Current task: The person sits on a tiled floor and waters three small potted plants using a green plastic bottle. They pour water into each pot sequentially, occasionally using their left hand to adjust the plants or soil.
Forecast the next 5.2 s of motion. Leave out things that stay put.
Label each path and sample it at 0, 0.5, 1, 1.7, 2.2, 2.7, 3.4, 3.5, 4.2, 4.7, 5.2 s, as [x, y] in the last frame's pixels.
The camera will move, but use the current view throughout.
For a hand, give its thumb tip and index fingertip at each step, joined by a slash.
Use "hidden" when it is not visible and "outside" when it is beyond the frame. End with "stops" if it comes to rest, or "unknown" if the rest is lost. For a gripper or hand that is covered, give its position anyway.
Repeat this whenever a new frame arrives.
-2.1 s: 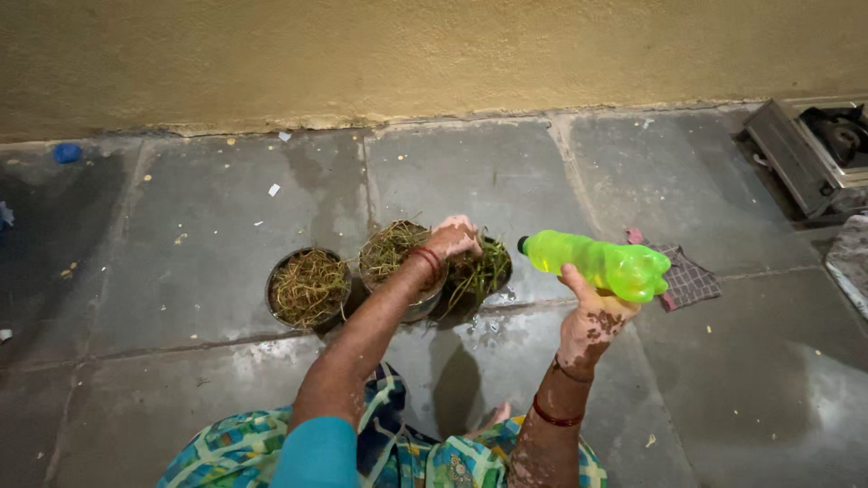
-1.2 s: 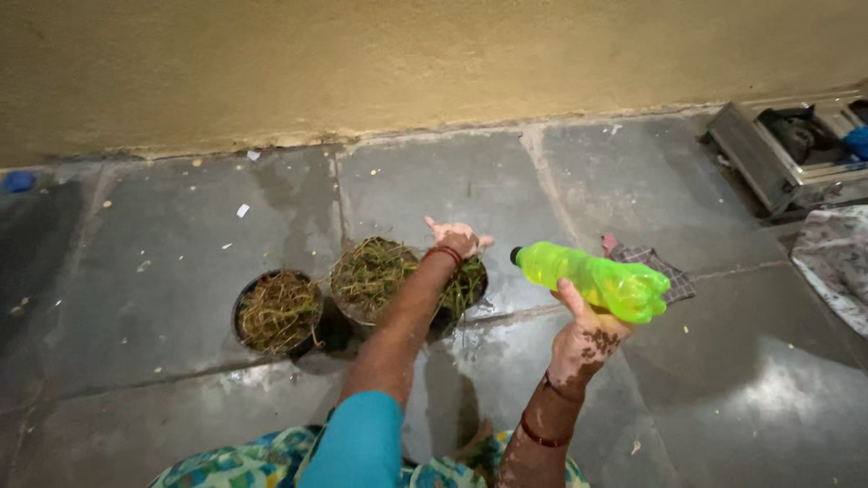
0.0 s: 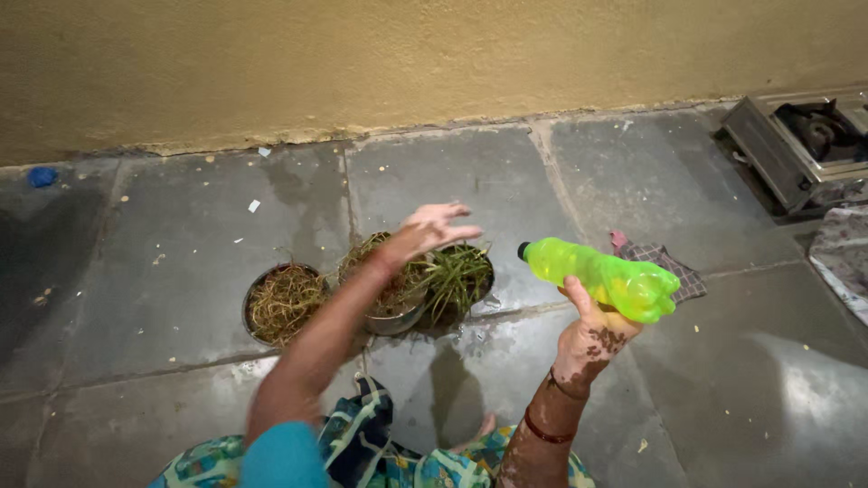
green plastic bottle: [599, 277] [596, 275] [569, 275] [566, 277] [566, 277] [556, 275] [552, 279] [549, 277] [551, 276] [517, 266] [489, 263]
left hand: [472, 232]/[469, 214] [491, 260]/[458, 247] [483, 305]/[476, 264] [455, 237]/[458, 242] [404, 181]/[415, 169] [433, 198]/[445, 198] [480, 270]/[480, 264] [479, 268]/[474, 263] [468, 242]/[474, 244] [435, 302]/[448, 302] [489, 402]/[509, 393]
right hand: [571, 280]/[628, 267] [568, 280]/[626, 267] [538, 284]/[582, 269] [537, 285]/[582, 267] [535, 283]/[577, 267] [523, 283]/[569, 259] [516, 286]/[557, 256] [517, 286]/[557, 259] [520, 284]/[552, 266] [490, 281]/[516, 258] [465, 277]/[486, 258]

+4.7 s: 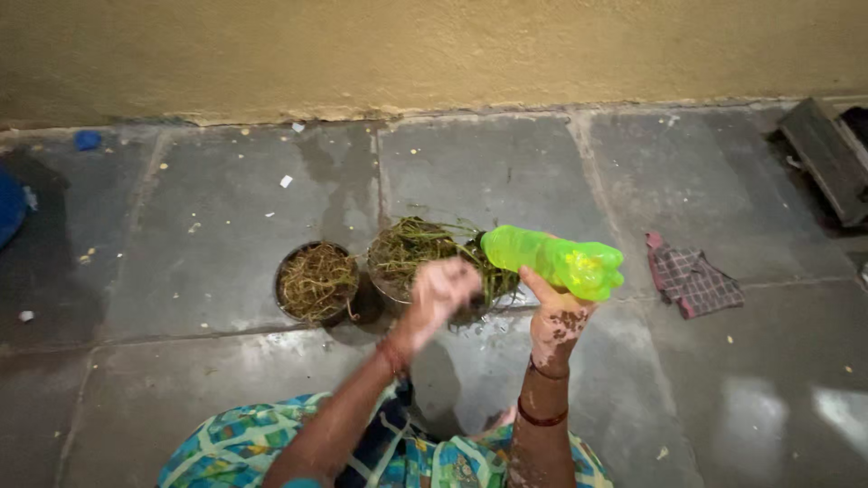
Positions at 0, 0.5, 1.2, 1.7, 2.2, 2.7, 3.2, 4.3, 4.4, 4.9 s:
green plastic bottle: [551, 259] [522, 255] [493, 260] [458, 269] [483, 264] [490, 264] [417, 290] [339, 295] [344, 294] [353, 296]
left hand: [465, 288]/[478, 289] [514, 390]/[534, 384] [498, 386]/[507, 371] [496, 388]/[499, 368] [499, 393]/[499, 368] [434, 459]/[438, 428] [445, 475]/[428, 458] [442, 462]/[435, 439] stops
right hand: [522, 272]/[551, 251] [496, 267]/[520, 249] [467, 274]/[497, 243] [430, 282]/[455, 252] [459, 279]/[485, 252] [466, 278]/[500, 246] [389, 310]/[409, 273] [315, 317]/[336, 274] [320, 316]/[336, 274] [325, 316]/[349, 276]

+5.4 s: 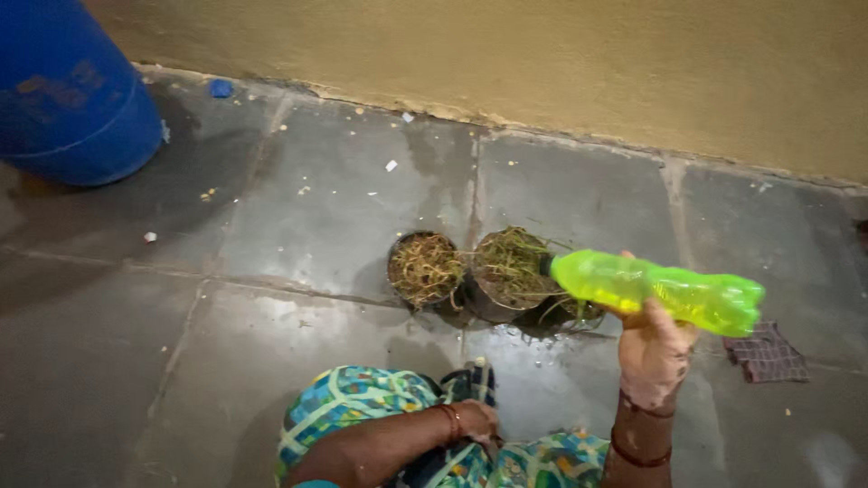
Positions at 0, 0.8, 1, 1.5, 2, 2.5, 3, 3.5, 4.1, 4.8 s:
green plastic bottle: [654, 289] [670, 293] [658, 294] [640, 282] [636, 279] [710, 297] [733, 306] [694, 295] [665, 286] [643, 274]
left hand: [494, 458]/[491, 443] [493, 463]/[475, 449] [495, 463]/[477, 442] [496, 467]/[477, 446] [497, 467]/[475, 446] [500, 468]/[479, 449] [496, 470]/[476, 443] [500, 470]/[480, 443] [498, 464]/[476, 442] [503, 265]/[513, 241]
right hand: [652, 296]/[677, 267] [652, 298]/[672, 263] [638, 300]/[656, 265] [630, 286]/[642, 262] [620, 281]/[637, 255] [706, 299]/[702, 292] [722, 303]/[762, 295] [682, 291]/[701, 285] [655, 288]/[676, 273] [628, 274]/[647, 253]

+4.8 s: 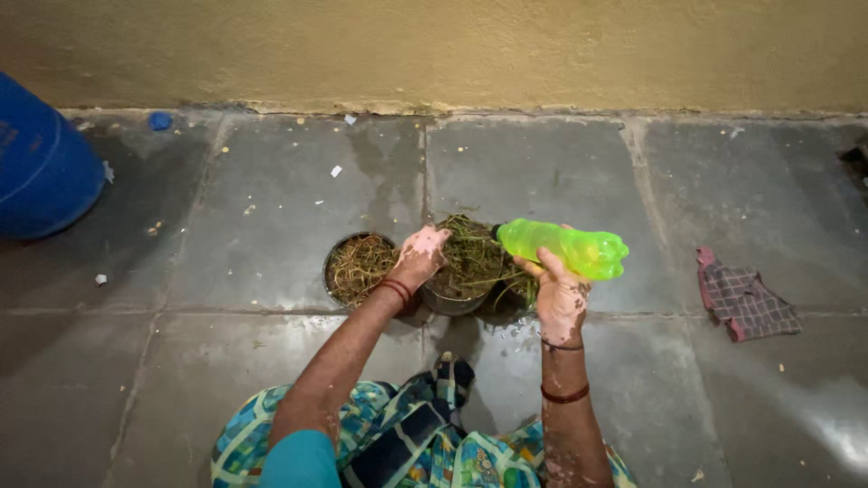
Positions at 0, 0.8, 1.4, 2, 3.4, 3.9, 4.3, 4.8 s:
green plastic bottle: [560, 248] [575, 249] [577, 251] [534, 254] [517, 254] [518, 254] [513, 255] [488, 266]
left hand: [443, 259]/[449, 232] [498, 248]/[490, 222] [463, 210]/[469, 197] [466, 231]/[469, 208] [340, 246]/[337, 238] [407, 282]/[420, 258] [407, 277]/[403, 242] [369, 239]/[369, 232]
right hand: [544, 251]/[563, 226] [558, 252]/[579, 226] [558, 254]/[580, 227] [510, 267]/[530, 226] [491, 267]/[513, 229] [491, 267]/[512, 229] [488, 269]/[508, 230] [467, 287]/[480, 237]

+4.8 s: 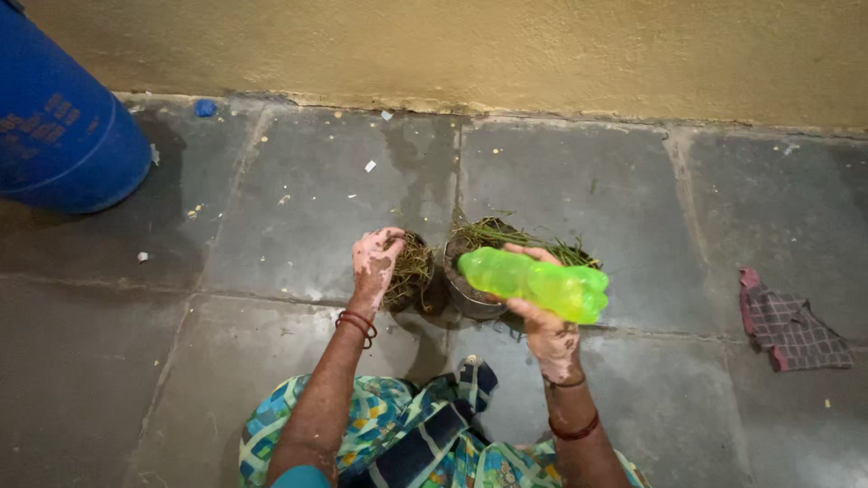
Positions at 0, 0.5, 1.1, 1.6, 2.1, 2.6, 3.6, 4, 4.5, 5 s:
green plastic bottle: [532, 282] [514, 291] [545, 282] [560, 276] [523, 286] [526, 277] [675, 273] [693, 279] [745, 298] [779, 317]
left hand: [402, 241]/[402, 233] [404, 272]/[405, 252] [395, 257]/[400, 243] [420, 303]/[423, 302] [398, 284]/[394, 283] [390, 270]/[382, 246] [512, 243]/[509, 220] [491, 265]/[491, 253] [575, 278]/[560, 248] [527, 344]/[515, 306]
right hand: [509, 302]/[524, 250] [489, 312]/[504, 258] [517, 297]/[535, 249] [533, 291]/[554, 247] [499, 308]/[513, 254] [502, 296]/[517, 250] [651, 272]/[682, 247] [668, 278]/[698, 252] [718, 294]/[786, 274] [750, 310]/[793, 286]

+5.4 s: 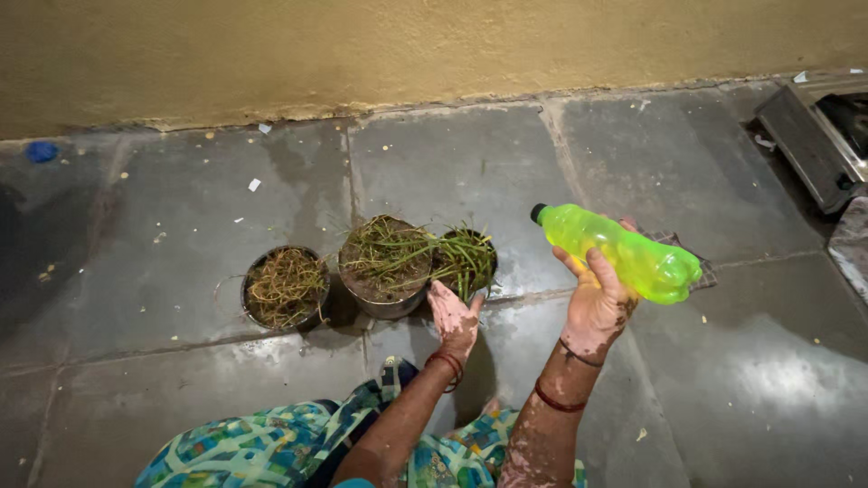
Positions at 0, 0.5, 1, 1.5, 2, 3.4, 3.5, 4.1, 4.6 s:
left hand: [481, 297]/[435, 282] [488, 310]/[450, 276] [501, 292]/[486, 268] [414, 174]/[405, 170] [502, 221]/[477, 223] [479, 286]/[460, 246] [467, 286]/[460, 246] [483, 215]/[485, 214] [468, 197]/[470, 176]

